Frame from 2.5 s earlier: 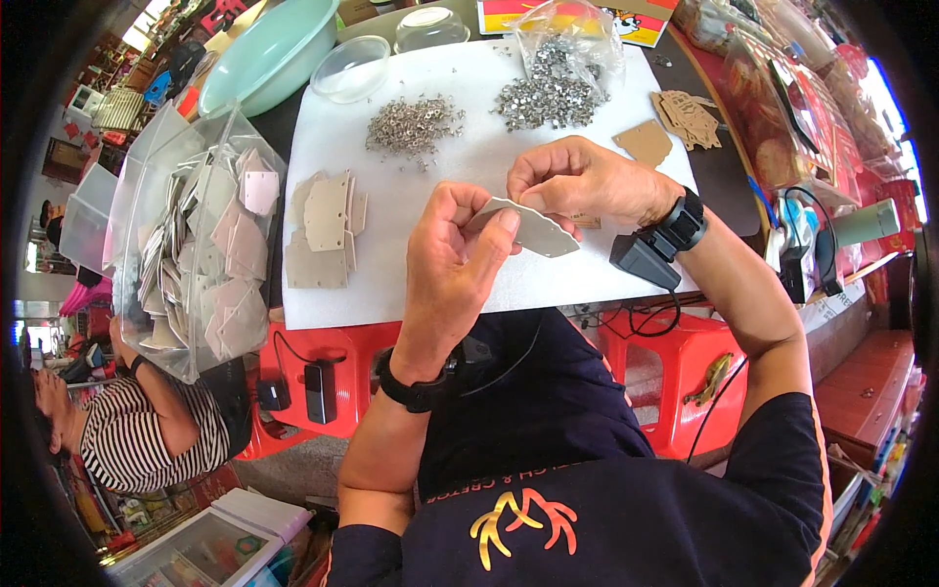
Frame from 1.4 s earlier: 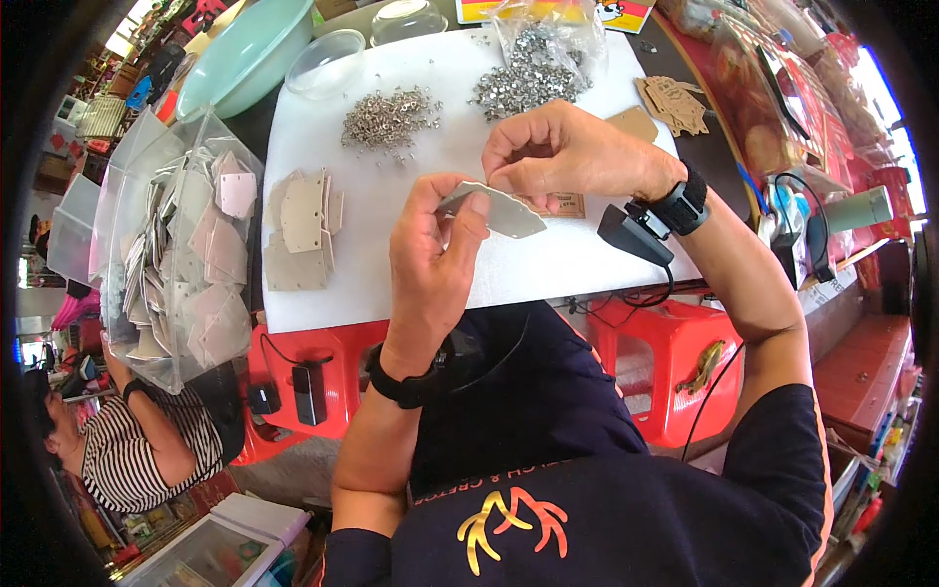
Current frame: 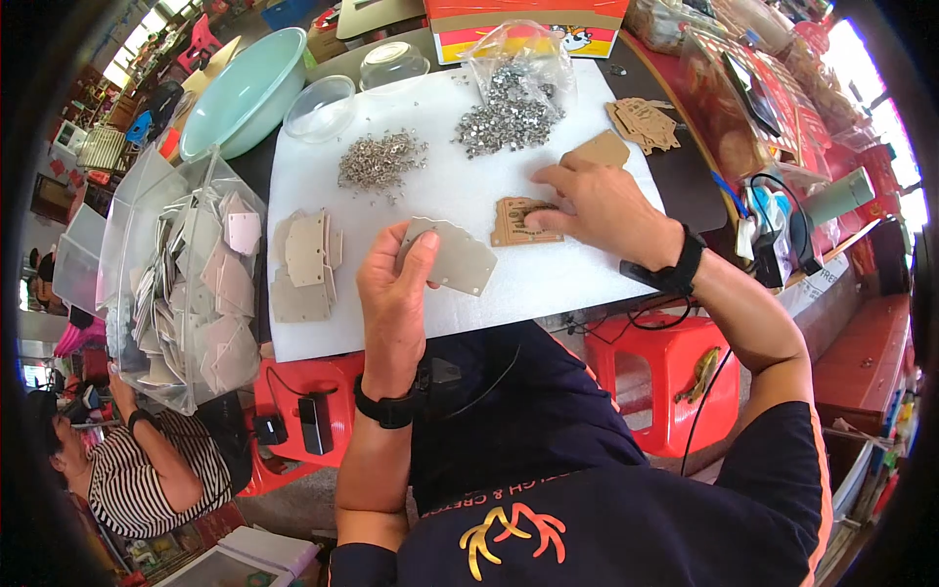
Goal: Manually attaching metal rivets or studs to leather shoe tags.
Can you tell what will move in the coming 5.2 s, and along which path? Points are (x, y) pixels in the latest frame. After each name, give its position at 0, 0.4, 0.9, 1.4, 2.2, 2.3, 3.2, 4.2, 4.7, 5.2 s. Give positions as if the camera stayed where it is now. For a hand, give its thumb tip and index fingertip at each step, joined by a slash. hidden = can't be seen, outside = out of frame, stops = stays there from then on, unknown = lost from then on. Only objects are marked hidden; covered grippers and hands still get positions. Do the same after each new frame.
grey leather backing tag: (450, 257) (442, 260) (435, 225) (430, 225) (427, 227) (425, 228) (426, 238) (423, 244) (416, 246) (398, 238)
brown printed leather tag: (525, 222) (527, 221) (473, 243) (460, 245) (461, 245) (462, 246) (468, 257) (463, 255) (458, 261) (437, 254)
right hand: (538, 216)/(546, 184) (540, 208)/(546, 196) (507, 229)/(507, 222) (488, 227)/(492, 218) (485, 226)/(491, 217) (487, 225)/(491, 215) (466, 227)/(471, 230) (468, 227)/(466, 218) (464, 229)/(459, 216) (440, 214)/(435, 204)

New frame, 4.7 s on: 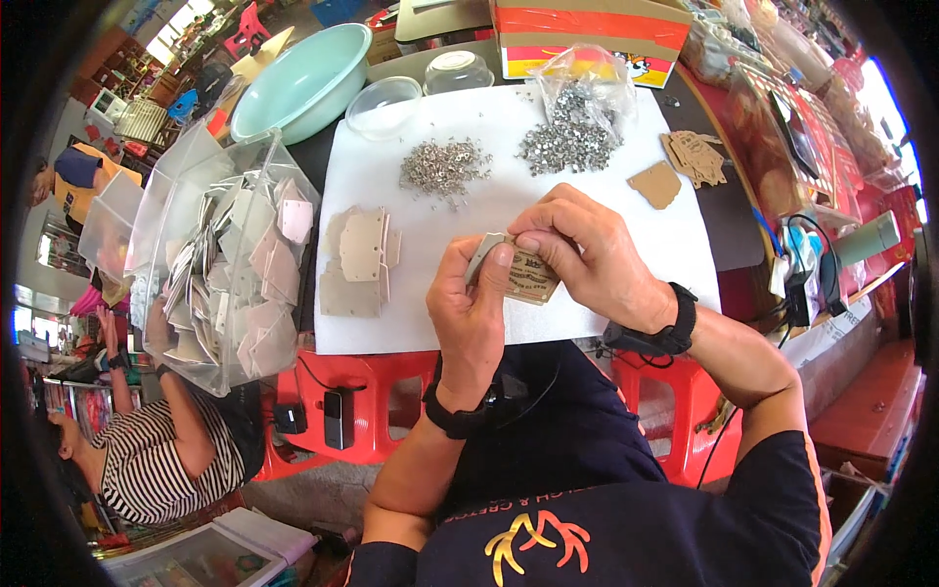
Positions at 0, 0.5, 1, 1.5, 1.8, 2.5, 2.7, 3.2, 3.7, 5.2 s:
grey leather backing tag: (483, 254) (463, 244) hidden hidden hidden (319, 323) (389, 287) (482, 243) (503, 245) (476, 231)
brown printed leather tag: (528, 273) (509, 264) (487, 242) (436, 300) (439, 234) (328, 303) (408, 202) (521, 266) (537, 265) (516, 259)
left hand: (505, 250)/(505, 240) (485, 239)/(483, 226) (461, 171)/(484, 158) (454, 280)/(476, 270) (457, 193)/(459, 196) (304, 257)/(338, 260) (380, 165)/(402, 150) (499, 241)/(506, 230) (511, 242)/(520, 235) (485, 228)/(495, 221)
right hand: (531, 243)/(527, 230) (509, 226)/(503, 216) (419, 227)/(364, 136) (407, 266)/(348, 134) (452, 203)/(444, 139) (406, 138)/(406, 72) (415, 101)/(428, 77) (532, 247)/(537, 230) (553, 248)/(550, 233) (530, 243)/(536, 220)

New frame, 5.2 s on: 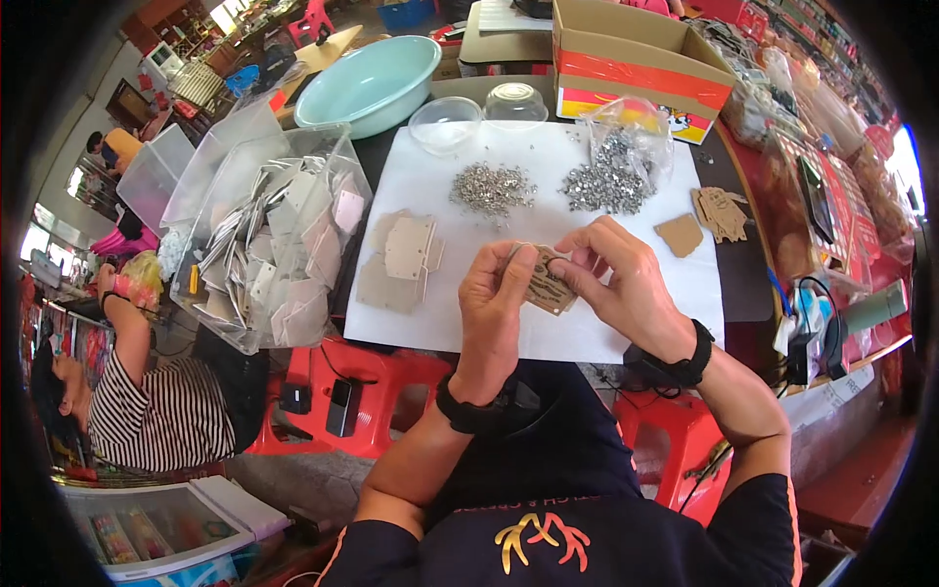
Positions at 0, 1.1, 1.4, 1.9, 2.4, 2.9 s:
grey leather backing tag: (516, 252) (527, 253) (529, 257) (530, 259) stops
left hand: (525, 252)/(534, 247) (518, 260)/(532, 256) (520, 263)/(529, 258) (518, 265)/(532, 255) (522, 266)/(536, 263) (532, 270)/(542, 264)

